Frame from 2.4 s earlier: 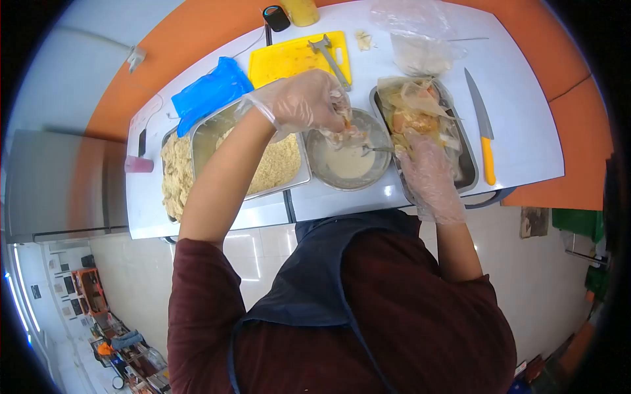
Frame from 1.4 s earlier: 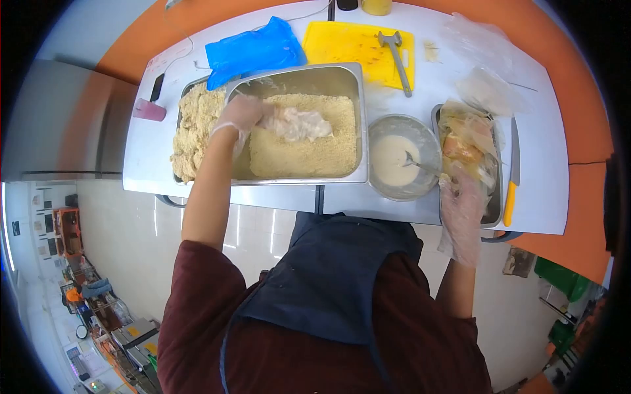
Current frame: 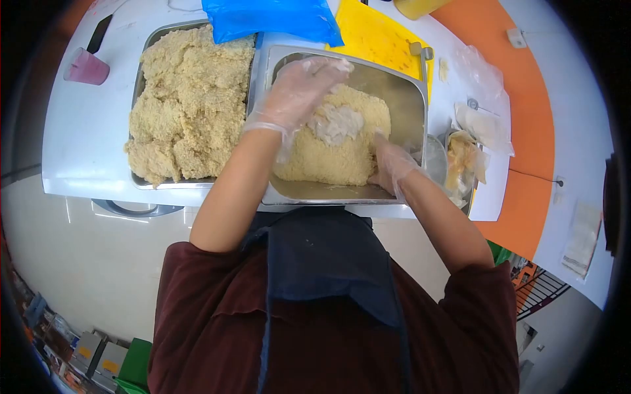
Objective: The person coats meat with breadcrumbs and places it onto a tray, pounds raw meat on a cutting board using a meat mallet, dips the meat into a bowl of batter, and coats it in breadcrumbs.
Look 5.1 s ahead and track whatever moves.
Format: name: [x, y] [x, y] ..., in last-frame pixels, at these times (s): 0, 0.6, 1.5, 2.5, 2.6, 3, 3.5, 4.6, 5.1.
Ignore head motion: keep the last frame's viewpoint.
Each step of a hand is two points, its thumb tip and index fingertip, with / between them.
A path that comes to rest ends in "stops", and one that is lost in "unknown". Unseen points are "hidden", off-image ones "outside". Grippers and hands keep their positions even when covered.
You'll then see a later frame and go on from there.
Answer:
left hand: [350, 72]/[336, 68] [317, 45]/[328, 66] [328, 42]/[342, 74] [316, 39]/[332, 59] [318, 41]/[331, 59] [305, 34]/[328, 51] [310, 37]/[328, 53] [267, 29]/[323, 46] [278, 27]/[320, 35]
right hand: [371, 129]/[361, 139] [362, 140]/[348, 144] [356, 174]/[345, 167] [325, 137]/[316, 125] [332, 134]/[322, 122] [300, 117]/[307, 94] [302, 109]/[305, 101] [316, 140]/[305, 105] [354, 161]/[338, 152]

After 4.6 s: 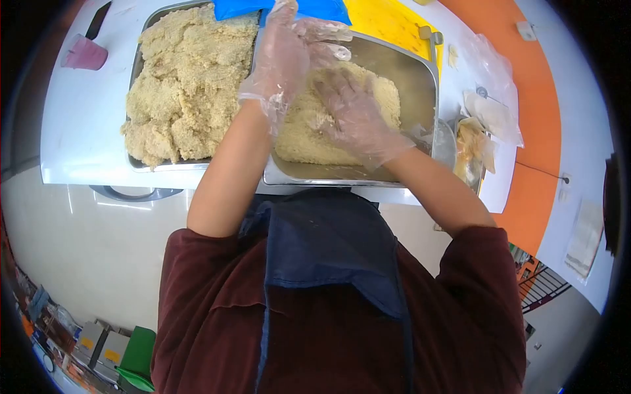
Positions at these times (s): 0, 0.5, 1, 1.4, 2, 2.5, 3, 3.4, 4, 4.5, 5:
left hand: [272, 1]/[331, 20] outside/[328, 9] [282, 3]/[334, 19] [289, 6]/[333, 25] outside/[332, 20] outside/[321, 7] outside/[334, 23] outside/[321, 10] [299, 3]/[329, 22] [304, 2]/[336, 17] [306, 4]/[334, 26]
right hand: [322, 119]/[312, 82] [362, 142]/[345, 131] [325, 111]/[329, 74] [301, 113]/[301, 94] [326, 113]/[315, 84] [365, 108]/[373, 89] [317, 150]/[297, 129] [370, 123]/[370, 90] [334, 115]/[342, 75] [328, 113]/[328, 76] [364, 98]/[368, 73]

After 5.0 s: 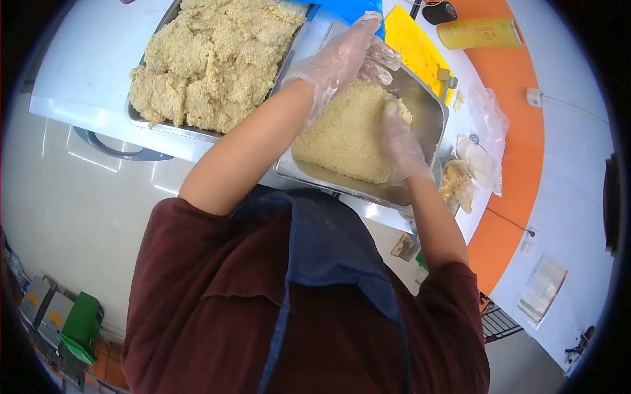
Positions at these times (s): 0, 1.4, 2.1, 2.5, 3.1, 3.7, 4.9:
right hand: [380, 118]/[388, 96] [369, 141]/[376, 117] [373, 169]/[385, 148] [368, 118]/[371, 100] [369, 111]/[376, 90] [296, 152]/[304, 138] [301, 137]/[307, 106]

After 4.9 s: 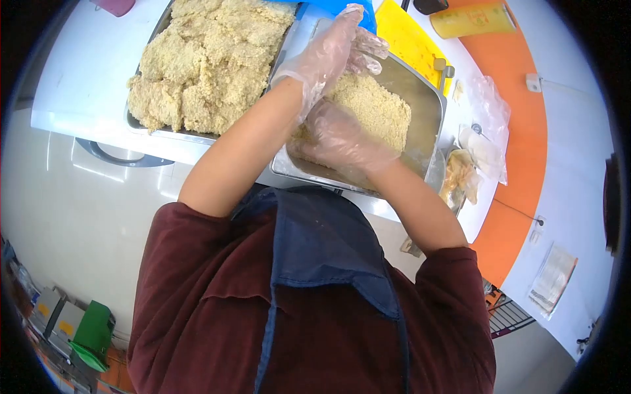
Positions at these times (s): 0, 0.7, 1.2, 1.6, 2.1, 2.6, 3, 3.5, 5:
left hand: [352, 11]/[377, 42] [347, 5]/[373, 26] [348, 8]/[376, 36] [354, 11]/[380, 49] [351, 11]/[378, 38] [348, 10]/[379, 44] stops
right hand: [297, 134]/[302, 104] [369, 114]/[378, 93] [361, 106]/[376, 93] [340, 167]/[362, 158] [340, 108]/[347, 80] [300, 142]/[300, 126] [352, 156]/[369, 150] [358, 160]/[367, 155] [360, 117]/[373, 100]

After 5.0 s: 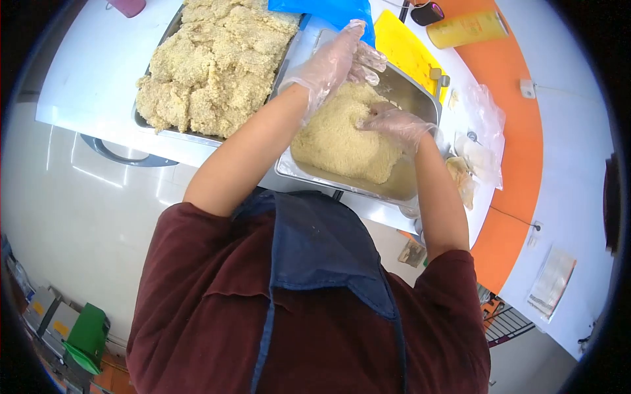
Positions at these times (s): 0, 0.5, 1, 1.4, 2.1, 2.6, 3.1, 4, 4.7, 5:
battered, breaded meat cutlet: [353, 128] [353, 131] [359, 129] [354, 127] [363, 128] [417, 133] [277, 3] [201, 15] hidden hidden
left hand: [359, 22]/[378, 51] [354, 18]/[377, 47] [348, 14]/[370, 36] [346, 15]/[368, 33] [349, 15]/[368, 31] [383, 90]/[358, 97] [374, 130]/[349, 131] [375, 126]/[350, 129] [379, 120]/[355, 116] [375, 120]/[355, 111]
right hand: [359, 123]/[371, 108] [358, 123]/[363, 107] [364, 120]/[381, 115] [355, 126]/[365, 103] [368, 124]/[368, 111] [425, 137]/[414, 114] outside [189, 12]/[187, 9] [393, 155]/[391, 143] [481, 183]/[481, 177]

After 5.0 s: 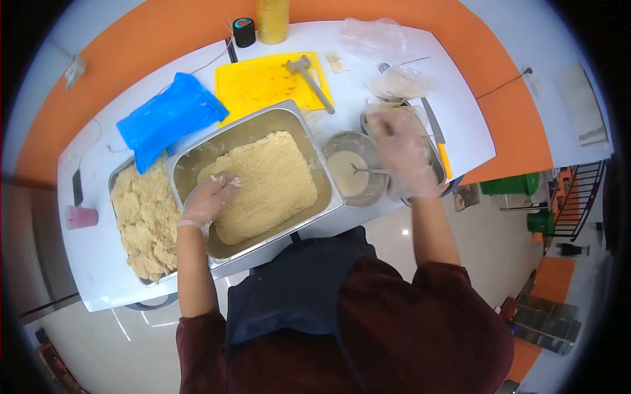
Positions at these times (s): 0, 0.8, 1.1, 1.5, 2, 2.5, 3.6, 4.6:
raw marinated meat piece: hidden [394, 138] [394, 138] [411, 131] [449, 122] [344, 117] [268, 77] [270, 73]
metal meat mallet: [309, 80] [309, 80] [309, 80] [309, 80] [309, 80] [309, 80] [305, 72] [295, 73]
left hand: [240, 181]/[232, 183] [222, 192]/[219, 183] [219, 188]/[217, 180] [215, 189]/[214, 180] [392, 145]/[376, 128] [334, 118]/[328, 107] [277, 103]/[277, 76] [253, 94]/[237, 84]
right hand: [377, 121]/[377, 113] [404, 119]/[401, 116] [413, 119]/[409, 116] [433, 114]/[429, 110] [468, 110]/[445, 101] [366, 113]/[348, 107] [317, 84]/[319, 83] [313, 80]/[299, 67]

